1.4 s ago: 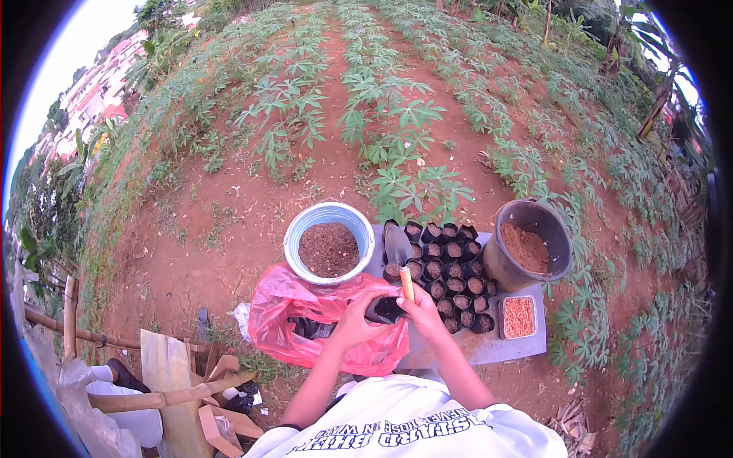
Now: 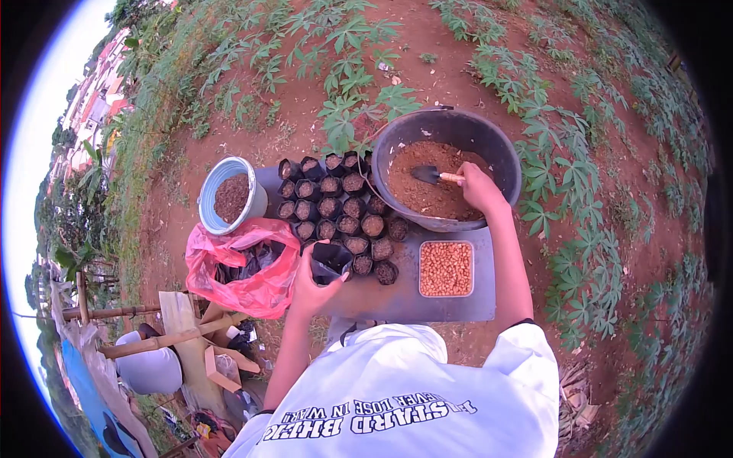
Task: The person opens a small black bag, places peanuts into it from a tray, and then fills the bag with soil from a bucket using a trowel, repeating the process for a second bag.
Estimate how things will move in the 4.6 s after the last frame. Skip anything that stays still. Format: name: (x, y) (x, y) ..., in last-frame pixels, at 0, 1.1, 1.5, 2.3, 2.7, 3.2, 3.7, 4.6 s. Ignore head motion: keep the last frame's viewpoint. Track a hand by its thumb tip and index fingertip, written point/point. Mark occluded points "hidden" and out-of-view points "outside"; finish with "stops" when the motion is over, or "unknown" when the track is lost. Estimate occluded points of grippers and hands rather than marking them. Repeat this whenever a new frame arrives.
small black plastic planting bag: (330, 262) (356, 269) (359, 268) (345, 265) (338, 263) (347, 227) (398, 186) (448, 191)
small trowel with wooden handle: (439, 175) (437, 189) (437, 192) (438, 190) (434, 188) (437, 184) (473, 194) (484, 202)
left hand: (344, 277)/(326, 244) (370, 283)/(350, 248) (372, 284)/(354, 250) (357, 278)/(336, 247) (351, 274)/(326, 244) (356, 243)/(336, 208) (388, 204)/(390, 160) (430, 202)/(440, 171)
right hand: (461, 179)/(463, 174) (454, 195)/(455, 193) (454, 198)/(451, 194) (459, 192)/(454, 190) (462, 190)/(458, 187) (467, 186)/(463, 183) (503, 199)/(498, 197) (513, 207)/(508, 203)

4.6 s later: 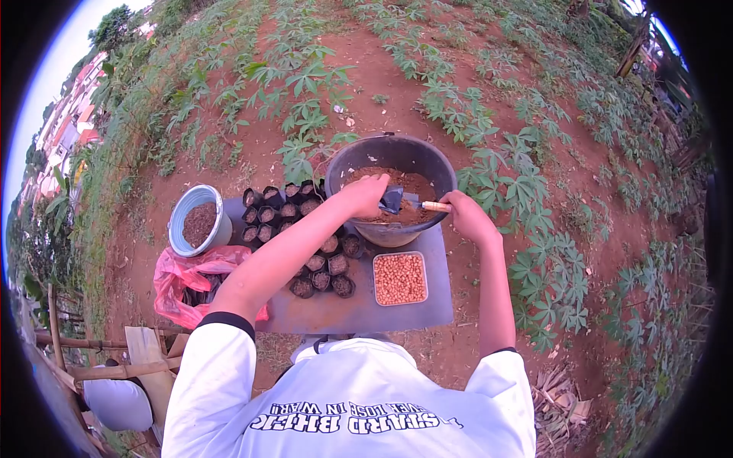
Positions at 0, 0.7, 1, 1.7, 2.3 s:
small black plastic planting bag: (391, 199) (392, 191) (379, 184) (234, 253) (216, 282)
small trowel with wooden handle: (423, 205) (409, 188) (392, 174) (207, 243) (191, 266)
left hand: (376, 210)/(383, 183) (377, 207)/(383, 174) (372, 204)/(373, 169) (241, 266)/(223, 237) (224, 289)/(210, 266)
right hand: (449, 206)/(444, 204) (430, 183)/(424, 182) (409, 160)/(405, 158) (207, 231)/(208, 225) (194, 257)/(195, 250)

